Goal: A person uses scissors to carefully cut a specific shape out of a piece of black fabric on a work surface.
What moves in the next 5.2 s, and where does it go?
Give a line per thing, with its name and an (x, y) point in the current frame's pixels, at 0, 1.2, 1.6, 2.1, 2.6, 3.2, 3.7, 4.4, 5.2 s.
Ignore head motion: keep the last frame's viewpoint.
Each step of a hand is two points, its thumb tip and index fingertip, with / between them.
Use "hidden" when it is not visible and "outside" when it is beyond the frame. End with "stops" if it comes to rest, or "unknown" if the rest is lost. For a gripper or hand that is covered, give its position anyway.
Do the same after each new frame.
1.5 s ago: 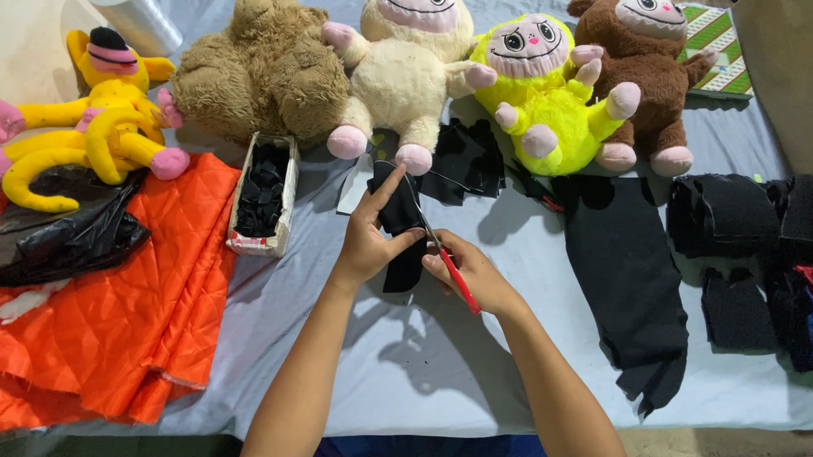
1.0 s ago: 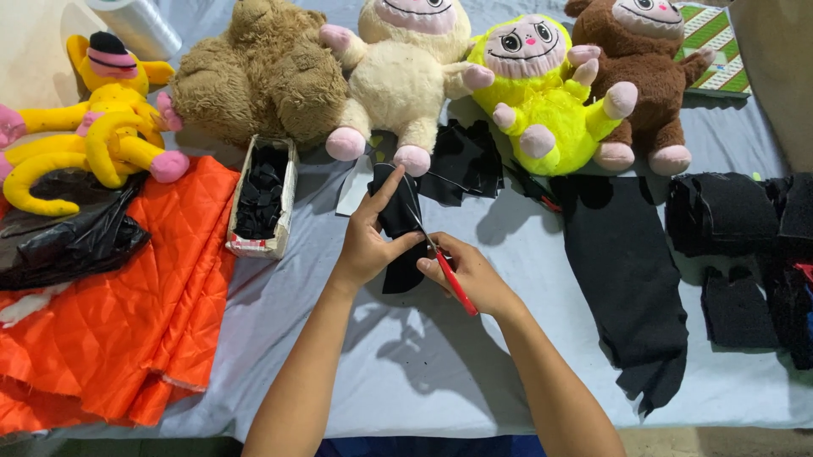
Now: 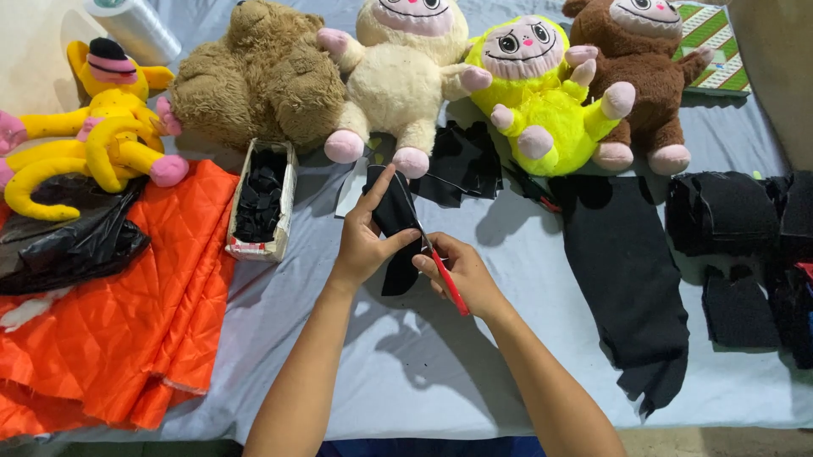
red-handled scissors: (434, 255) (435, 255) (436, 255) (437, 258) (442, 252) (442, 251) (443, 251) (479, 227) (476, 225)
black fabric piece with chalk outline: (398, 227) (394, 226) (395, 225) (398, 228) (409, 235) (410, 235) (410, 234) (430, 252) (424, 258)
left hand: (418, 231)/(387, 162) (416, 231)/(385, 161) (414, 231)/(382, 162) (407, 224)/(390, 165) (425, 239)/(407, 175) (425, 241)/(405, 175) (426, 240)/(406, 174) (450, 255)/(439, 196) (435, 245)/(429, 200)
right hand: (417, 258)/(413, 251) (417, 262)/(415, 260) (414, 260)/(411, 260) (419, 262)/(413, 275) (421, 252)/(424, 271) (424, 249)/(430, 270) (423, 252)/(430, 274) (450, 226)/(456, 225) (445, 231)/(450, 224)

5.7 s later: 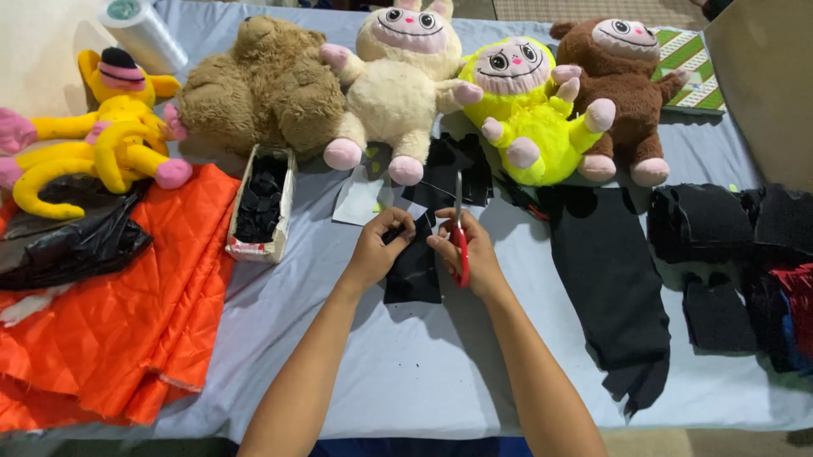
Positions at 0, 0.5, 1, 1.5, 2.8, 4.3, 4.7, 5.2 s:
red-handled scissors: (459, 231) (460, 227) (446, 218) (454, 250) (432, 252) (435, 250) (442, 248) (491, 217)
left hand: (410, 231)/(412, 229) (413, 226)/(400, 219) (407, 216)/(413, 211) (398, 219)/(388, 191) (417, 235)/(393, 185) (415, 237)/(387, 180) (415, 240)/(388, 181) (406, 223)/(414, 207)
right hand: (429, 241)/(437, 218) (428, 251)/(444, 217) (430, 244)/(443, 198) (445, 249)/(423, 240) (421, 256)/(407, 248) (423, 256)/(411, 239) (425, 249)/(415, 238) (480, 206)/(474, 203)

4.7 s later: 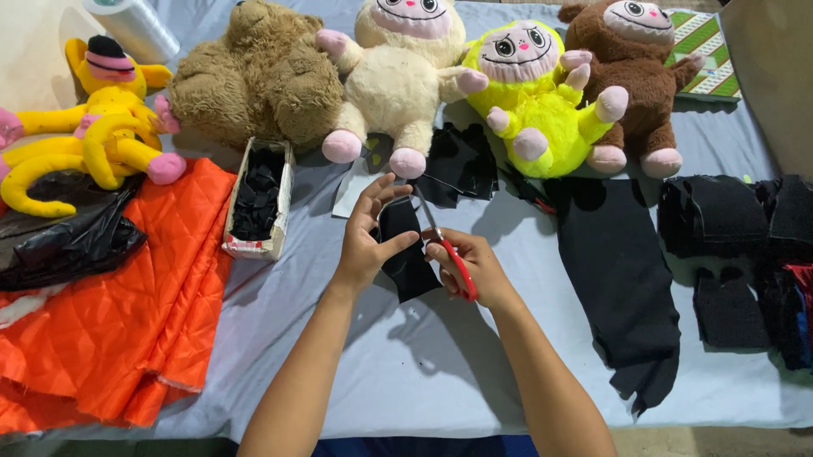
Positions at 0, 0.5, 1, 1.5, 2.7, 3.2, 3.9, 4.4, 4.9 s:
red-handled scissors: (446, 245) (496, 212) (494, 211) (493, 210) (456, 240) (492, 234) (472, 227) (464, 231) (457, 228)
black fabric piece with chalk outline: (405, 251) (421, 264) (421, 264) (421, 264) (414, 255) (424, 260) (409, 241) (409, 235) (396, 231)
small black fabric strip: hidden (419, 215) (401, 211) hidden hidden hidden hidden hidden hidden
left hand: (418, 237)/(389, 175) (408, 218)/(417, 202) (390, 208)/(391, 205) (303, 179)/(274, 151) (413, 223)/(414, 202) (422, 235)/(445, 239) (412, 221)/(416, 208) (400, 188)/(413, 223) (391, 194)/(400, 192)
right hand: (429, 246)/(418, 234) (485, 200)/(479, 197) (481, 200)/(477, 197) (479, 199)/(475, 197) (442, 245)/(428, 231) (481, 237)/(461, 196) (448, 234)/(447, 205) (438, 237)/(441, 210) (450, 235)/(431, 206)

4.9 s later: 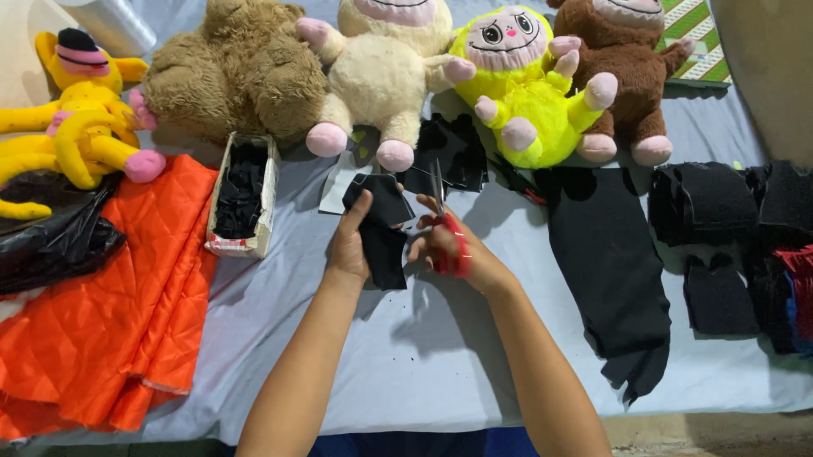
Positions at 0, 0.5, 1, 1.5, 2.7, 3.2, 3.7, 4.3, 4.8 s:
red-handled scissors: (445, 222) (425, 243) (423, 243) (422, 242) (424, 244) (422, 244) (422, 244) (423, 245) (444, 224)
black fabric piece with chalk outline: (382, 226) (362, 214) (364, 213) (363, 213) (363, 212) (359, 211) (357, 210) (357, 210) (380, 216)
left hand: (376, 189)/(385, 187) (380, 198)/(368, 166) (384, 203)/(373, 170) (383, 202)/(371, 169) (380, 203)/(366, 165) (381, 202)/(366, 166) (385, 199)/(360, 177) (383, 201)/(362, 172) (410, 220)/(395, 183)
right hand: (437, 230)/(419, 200) (421, 260)/(393, 230) (416, 260)/(392, 231) (418, 257)/(394, 230) (414, 252)/(396, 236) (411, 255)/(394, 237) (409, 256)/(395, 236) (411, 257)/(396, 241) (421, 227)/(419, 210)

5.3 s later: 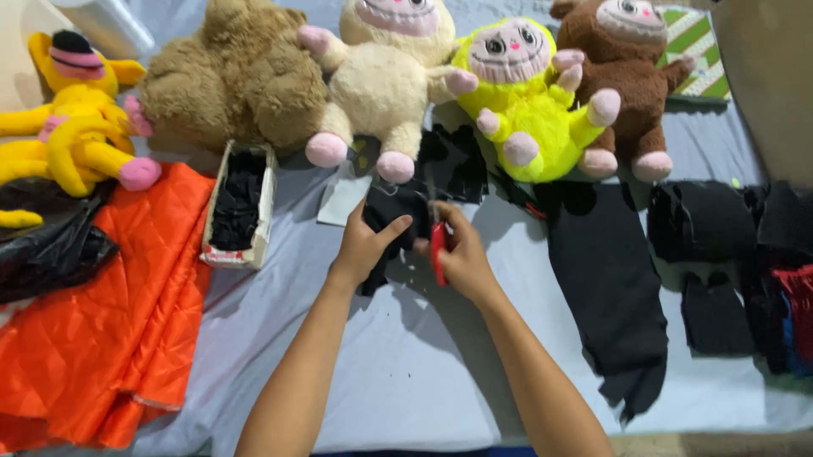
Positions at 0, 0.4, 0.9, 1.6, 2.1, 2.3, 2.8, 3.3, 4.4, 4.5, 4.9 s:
red-handled scissors: (438, 234) (454, 223) (419, 263) (427, 255) (428, 252) (429, 251) (430, 252) (433, 249) (445, 251) stops
black fabric piece with chalk outline: (394, 228) (378, 221) (359, 215) (372, 216) (378, 220) (378, 219) (379, 220) (378, 219) (383, 228) (386, 228) (389, 232)
left hand: (409, 216)/(397, 187) (400, 203)/(388, 179) (389, 199)/(367, 178) (401, 218)/(377, 192) (414, 225)/(388, 209) (415, 225)/(386, 211) (410, 226)/(382, 210) (409, 225)/(380, 205) (406, 232)/(378, 174) (409, 237)/(380, 174) (415, 239)/(390, 172)
right hand: (416, 242)/(429, 203) (452, 235)/(448, 196) (416, 278)/(398, 233) (418, 258)/(410, 217) (420, 259)/(411, 215) (420, 258)/(411, 213) (422, 259)/(413, 215) (421, 259)/(414, 213) (441, 261)/(409, 247) (440, 257)/(410, 250) (434, 260)/(407, 252)

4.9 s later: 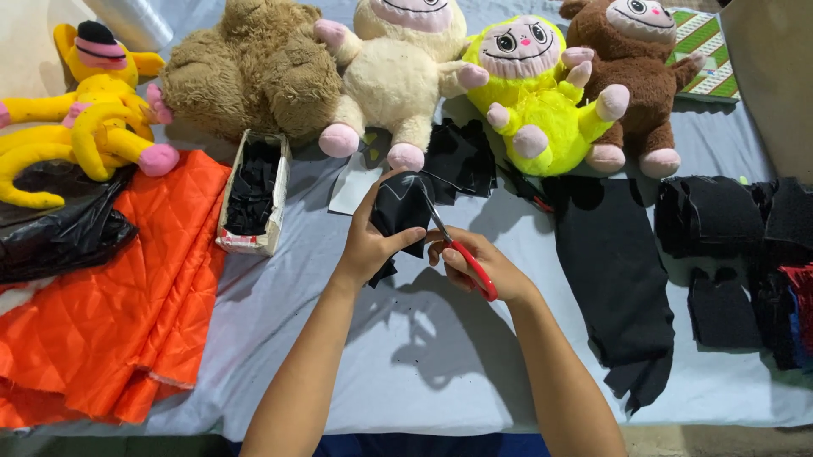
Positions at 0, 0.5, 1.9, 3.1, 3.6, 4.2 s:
red-handled scissors: (452, 242) (451, 244) (453, 244) (455, 242) (456, 241) (465, 231)
left hand: (423, 228)/(400, 162) (423, 227)/(398, 163) (427, 235)/(403, 167) (429, 239)/(405, 166) (424, 241)/(405, 165) (417, 248)/(401, 170)
right hand: (441, 248)/(415, 241) (436, 247)/(417, 243) (438, 244)/(418, 242) (437, 240)/(437, 257) (437, 243)/(424, 250) (452, 230)/(434, 230)

